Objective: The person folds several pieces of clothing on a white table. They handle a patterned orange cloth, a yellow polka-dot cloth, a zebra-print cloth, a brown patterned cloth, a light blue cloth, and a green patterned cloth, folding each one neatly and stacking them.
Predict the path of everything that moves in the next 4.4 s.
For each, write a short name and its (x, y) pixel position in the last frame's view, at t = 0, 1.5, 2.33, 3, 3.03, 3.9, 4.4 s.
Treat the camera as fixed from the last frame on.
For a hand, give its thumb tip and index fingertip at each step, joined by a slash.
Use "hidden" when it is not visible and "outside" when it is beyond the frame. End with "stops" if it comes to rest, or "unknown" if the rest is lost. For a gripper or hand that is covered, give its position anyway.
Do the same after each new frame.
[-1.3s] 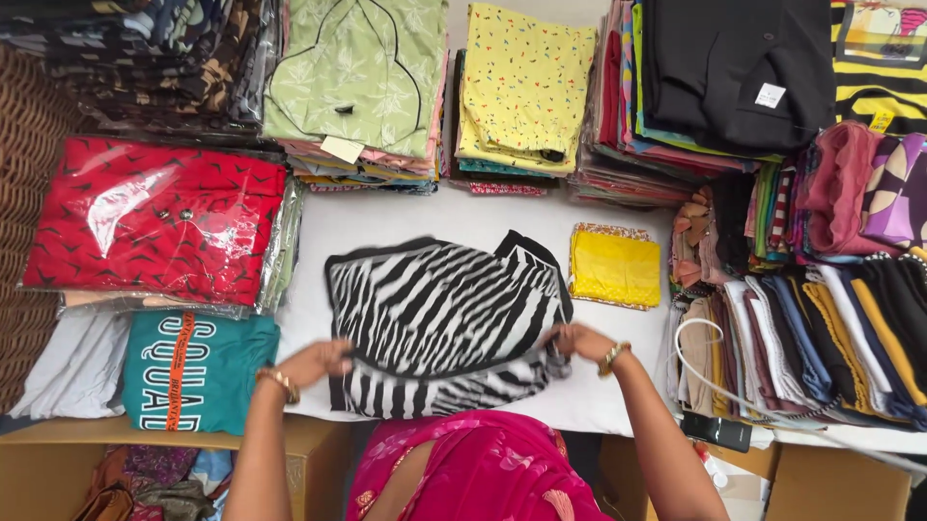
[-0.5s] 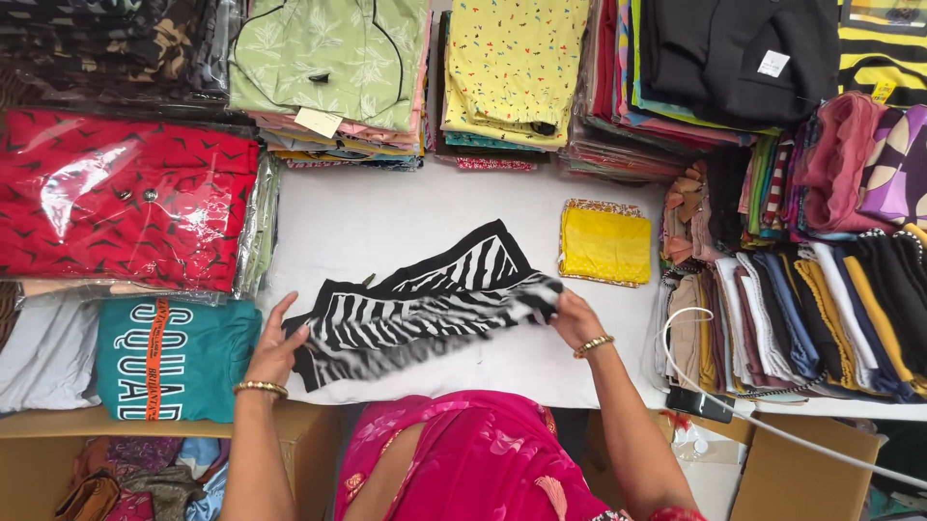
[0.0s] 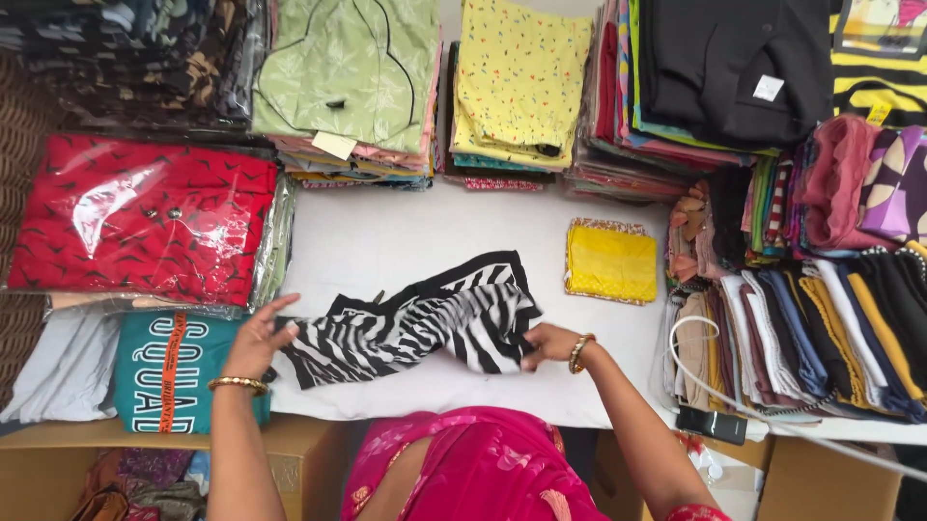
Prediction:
zebra-print cloth: (417, 327) (451, 286) (456, 296) (442, 218) (443, 220) (446, 298) (448, 305)
left hand: (300, 331)/(297, 297) (314, 338)/(316, 325) (313, 299)/(319, 291) (250, 231)/(248, 218) (254, 241)/(252, 227) (322, 371)/(326, 365) (300, 387)/(302, 375)
right hand: (530, 368)/(541, 355) (562, 327)/(561, 322) (587, 281)/(595, 286) (629, 223)/(632, 218) (627, 231)/(631, 227) (577, 354)/(579, 351) (589, 352)/(590, 348)

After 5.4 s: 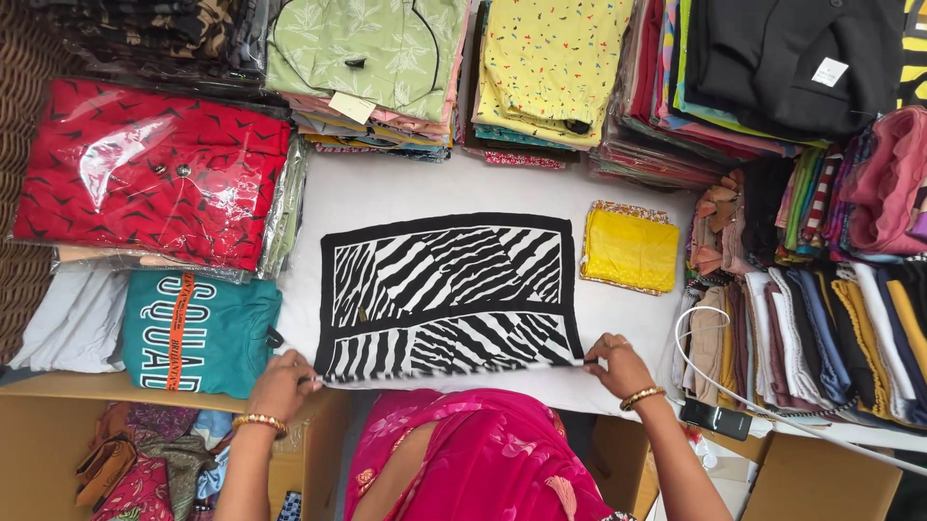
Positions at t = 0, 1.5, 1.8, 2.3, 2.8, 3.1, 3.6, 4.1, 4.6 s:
zebra-print cloth: (449, 304) (447, 269) (442, 271) (442, 268) (445, 224) (455, 200) (456, 275) (453, 284) (422, 286)
left hand: (318, 386)/(313, 378) (337, 256)/(328, 247) (334, 247)/(325, 240) (322, 247)/(312, 240) (305, 212)/(300, 205) (307, 231)/(307, 222) (330, 331)/(336, 326) (394, 305)/(401, 291) (451, 283)/(440, 267)
right hand: (586, 369)/(589, 361) (568, 230)/(568, 222) (561, 229)/(562, 216) (563, 233)/(562, 218) (597, 195)/(597, 185) (618, 214)/(615, 207) (592, 305)/(586, 296) (547, 281)/(555, 273) (453, 310)/(449, 297)

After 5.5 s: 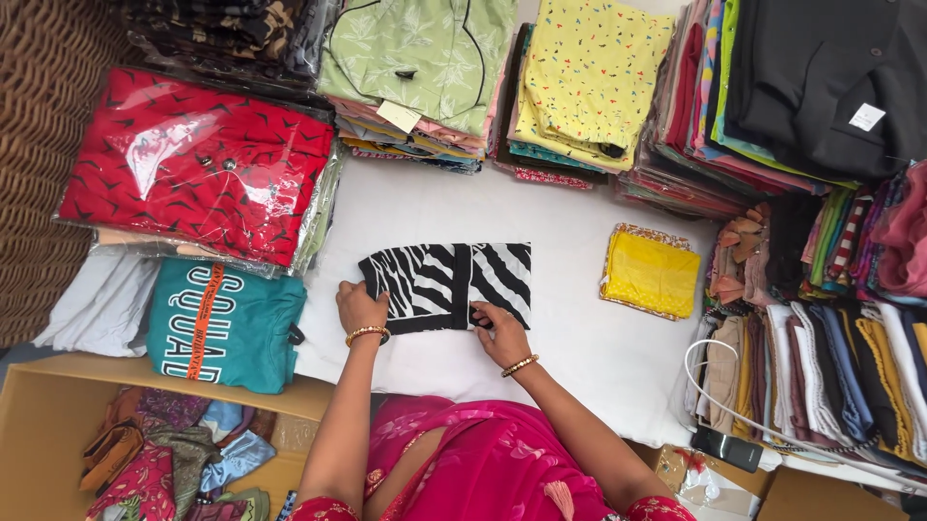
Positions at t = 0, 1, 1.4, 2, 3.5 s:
zebra-print cloth: (449, 287) (492, 287) (490, 287) (535, 298) (673, 265)
left hand: (386, 294)/(364, 283) (490, 307)/(480, 281) (461, 314)/(439, 275) (504, 312)/(483, 267) (612, 307)/(628, 284)
right hand: (477, 330)/(473, 304) (520, 293)/(524, 283) (514, 312)/(536, 288) (558, 308)/(560, 303) (655, 296)/(675, 279)

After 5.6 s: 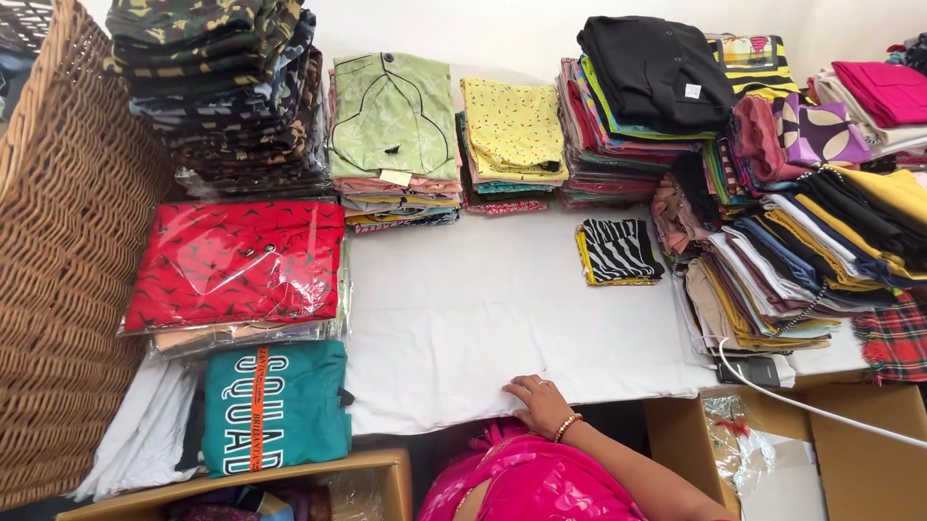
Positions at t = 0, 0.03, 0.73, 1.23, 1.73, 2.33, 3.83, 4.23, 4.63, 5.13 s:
brown and olive paisley cloth: hidden hidden (484, 291) (520, 322) (521, 327) (564, 305) (545, 274) (529, 341) (523, 334) (520, 321)
light blue cloth: hidden hidden (482, 373) (408, 417) (390, 417) stops
right hand: (518, 414)/(506, 389) (518, 415)/(506, 389) (543, 326)/(513, 313) (569, 333)/(564, 335) (552, 349)/(554, 344) (597, 310)/(593, 295) (620, 332)/(616, 323) (595, 392)/(592, 386) (575, 332)/(574, 328) (564, 286)/(569, 284)

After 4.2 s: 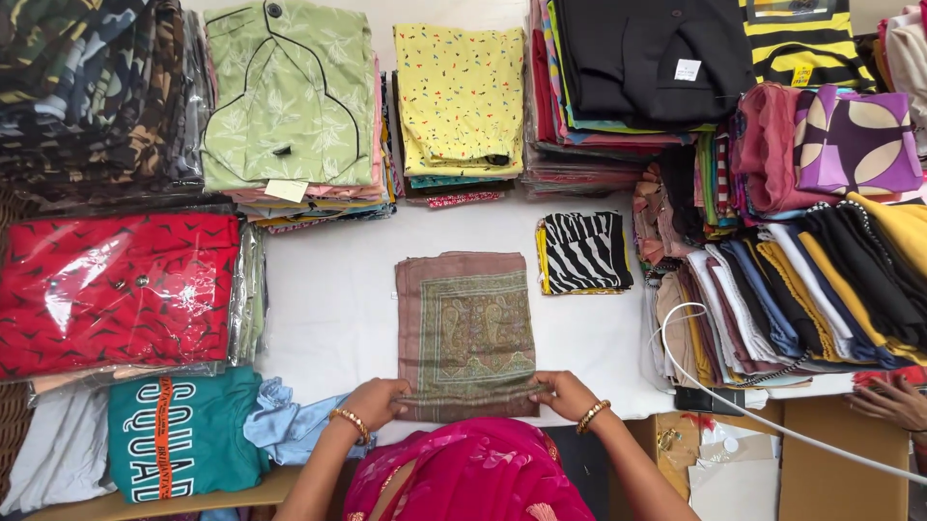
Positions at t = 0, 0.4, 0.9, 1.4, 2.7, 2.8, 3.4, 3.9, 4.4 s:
brown and olive paisley cloth: (465, 336) (464, 322) (462, 307) (456, 311) (454, 300) (454, 301) (458, 309) (458, 319) (459, 323)
left hand: (406, 409)/(406, 394) (408, 335)/(403, 331) (408, 277)/(402, 276) (458, 312)/(461, 286) (404, 307)/(382, 279) (408, 320)/(384, 294) (448, 339)/(444, 288) (417, 377)/(416, 354) (411, 352)/(407, 333)
right hand: (531, 396)/(529, 388) (523, 323)/(524, 316) (516, 268)/(523, 266) (462, 313)/(460, 286) (512, 297)/(533, 273) (511, 301)/(532, 279) (495, 348)/(490, 333) (519, 369)/(521, 359) (522, 352)/(526, 346)

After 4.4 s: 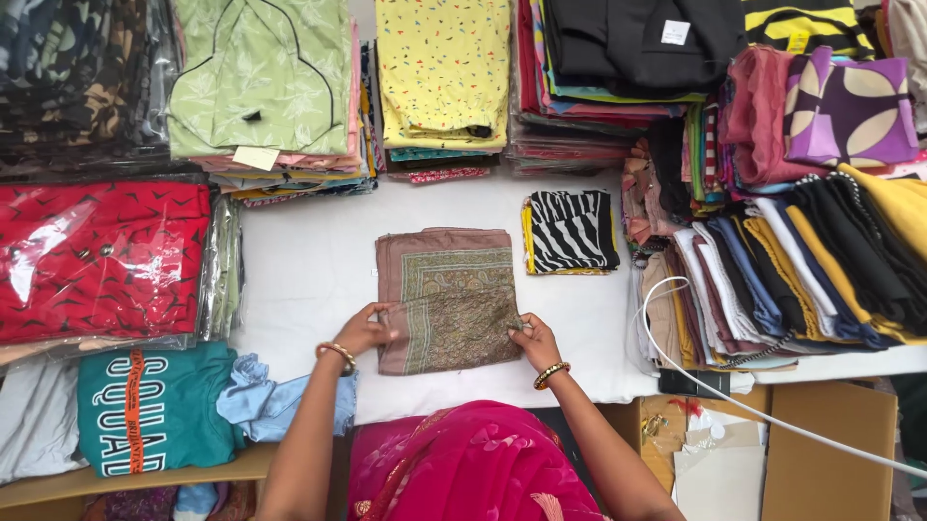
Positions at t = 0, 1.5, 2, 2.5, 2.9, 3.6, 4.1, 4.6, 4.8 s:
brown and olive paisley cloth: (448, 301) (449, 313) (448, 289) (446, 285) (451, 283) (446, 279) (441, 286) (412, 293) (413, 293)
left hand: (398, 328)/(395, 310) (389, 394)/(391, 387) (390, 273)/(382, 282) (450, 288)/(446, 260) (428, 287)/(410, 257) (431, 307)/(412, 279) (418, 291)/(432, 282) (407, 305)/(394, 285) (388, 308)/(363, 275)
right hand: (510, 331)/(514, 325) (517, 373)/(519, 366) (503, 251)/(506, 248) (452, 287)/(447, 258) (474, 272)/(479, 240) (492, 307)/(528, 279) (465, 284)/(471, 276) (412, 334)/(409, 313) (423, 320)/(420, 299)

